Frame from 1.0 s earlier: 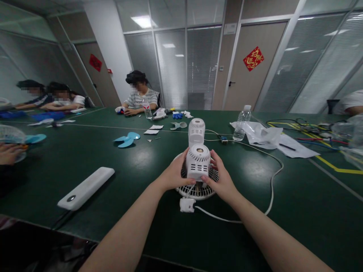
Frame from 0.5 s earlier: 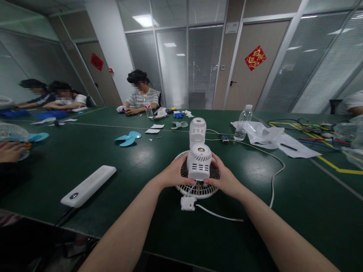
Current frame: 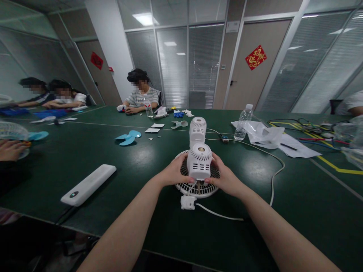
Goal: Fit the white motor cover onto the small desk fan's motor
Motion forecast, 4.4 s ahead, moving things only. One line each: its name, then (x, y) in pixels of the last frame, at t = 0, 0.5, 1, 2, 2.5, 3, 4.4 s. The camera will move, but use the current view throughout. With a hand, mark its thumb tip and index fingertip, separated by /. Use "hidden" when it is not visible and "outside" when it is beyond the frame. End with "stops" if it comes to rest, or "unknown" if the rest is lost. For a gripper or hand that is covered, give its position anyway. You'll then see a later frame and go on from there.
white desk fan with grille and exposed motor: (197, 185) (197, 185) (197, 185) (197, 185) (197, 185) (197, 185) (188, 182)
left hand: (192, 180)/(192, 153) (193, 180)/(193, 153) (191, 178)/(193, 153) (191, 179)/(193, 154) (192, 180)/(192, 153) (190, 182)/(192, 153) (176, 150)/(179, 149)
right hand: (206, 179)/(211, 150) (207, 179)/(210, 151) (208, 178)/(209, 152) (209, 179)/(208, 156) (205, 178)/(209, 151) (207, 179)/(209, 153) (202, 186)/(207, 155)

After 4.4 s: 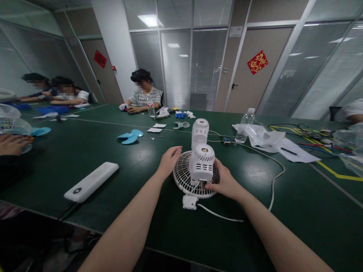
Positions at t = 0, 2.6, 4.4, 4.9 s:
white desk fan with grille and exposed motor: (192, 181) (338, 226) hidden (196, 177)
white vented motor cover: (202, 162) (340, 150) (279, 162) (279, 162)
left hand: (179, 151)/(182, 149) (174, 154)/(176, 152) (176, 155)/(178, 154) (184, 157)/(186, 153)
right hand: (204, 186)/(210, 156) (305, 149)/(335, 130) unknown

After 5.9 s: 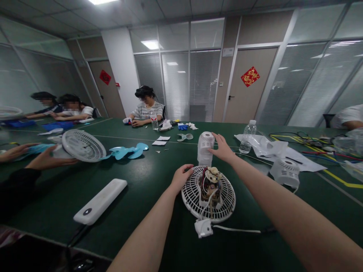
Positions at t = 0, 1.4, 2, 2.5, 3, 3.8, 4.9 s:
white vented motor cover: (206, 144) (224, 173) (215, 178) (213, 181) stops
left hand: (192, 170)/(194, 166) (193, 170)/(194, 167) (215, 196)/(206, 161) (211, 204)/(208, 164) (209, 205)/(208, 166) (209, 200)/(208, 167) (209, 202)/(208, 168)
right hand: (209, 150)/(211, 135) (230, 187)/(241, 162) (222, 195)/(230, 168) (222, 201)/(229, 167) (224, 204)/(225, 169) stops

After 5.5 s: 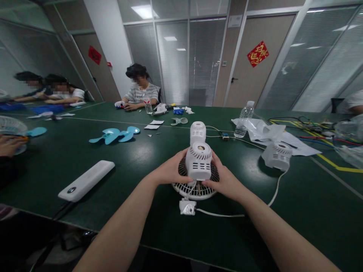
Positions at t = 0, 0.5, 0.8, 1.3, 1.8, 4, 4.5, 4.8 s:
white desk fan with grille and exposed motor: (196, 187) (196, 187) (196, 187) (196, 187) (186, 184) hidden hidden hidden
left hand: (190, 180)/(192, 149) (191, 180)/(193, 149) (190, 184)/(193, 150) (190, 183)/(193, 152) (172, 149)/(174, 148) stops
right hand: (204, 181)/(210, 149) (205, 182)/(211, 149) (205, 186)/(210, 151) (208, 187)/(212, 150) (202, 188)/(205, 156) unknown

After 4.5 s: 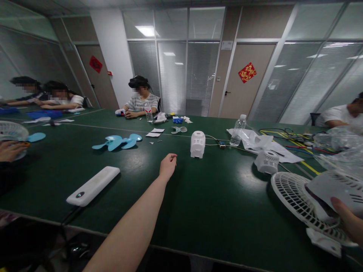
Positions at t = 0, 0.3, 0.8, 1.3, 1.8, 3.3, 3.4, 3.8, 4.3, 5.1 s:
white desk fan with grille and exposed motor: (309, 208) (309, 208) (309, 208) (309, 208) (309, 208) (266, 194) (246, 188) (199, 173) (201, 176) (201, 176)
white vented motor cover: hidden hidden (275, 144) (268, 152) stops
left hand: (175, 157)/(177, 156) (175, 157)/(177, 156) (176, 156)/(177, 155) (176, 157)/(177, 155) (176, 157)/(177, 155) (180, 159)/(181, 158) (184, 160)/(185, 159) stops

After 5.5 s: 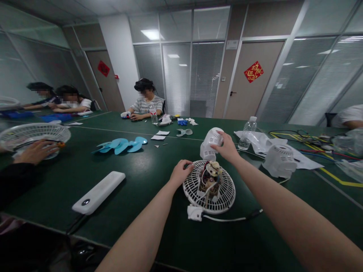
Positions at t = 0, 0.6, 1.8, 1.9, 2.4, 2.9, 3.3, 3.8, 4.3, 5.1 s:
white vented motor cover: (213, 141) (235, 159) (215, 170) stops
left hand: (193, 166)/(193, 164) (193, 166)/(192, 166) (207, 174)/(203, 159) (213, 184)/(206, 158) (213, 194)/(208, 159) (211, 188)/(208, 161) (211, 187)/(208, 163) (211, 186)/(208, 162) (211, 187)/(210, 162) (213, 188)/(209, 163)
right hand: (213, 145)/(218, 131) (237, 173)/(252, 154) (218, 183)/(224, 159) (219, 184)/(225, 160) (225, 190)/(229, 160) (226, 190)/(226, 163) (226, 189)/(226, 163) (226, 189)/(226, 162) (226, 191)/(225, 164) (224, 190)/(226, 161)

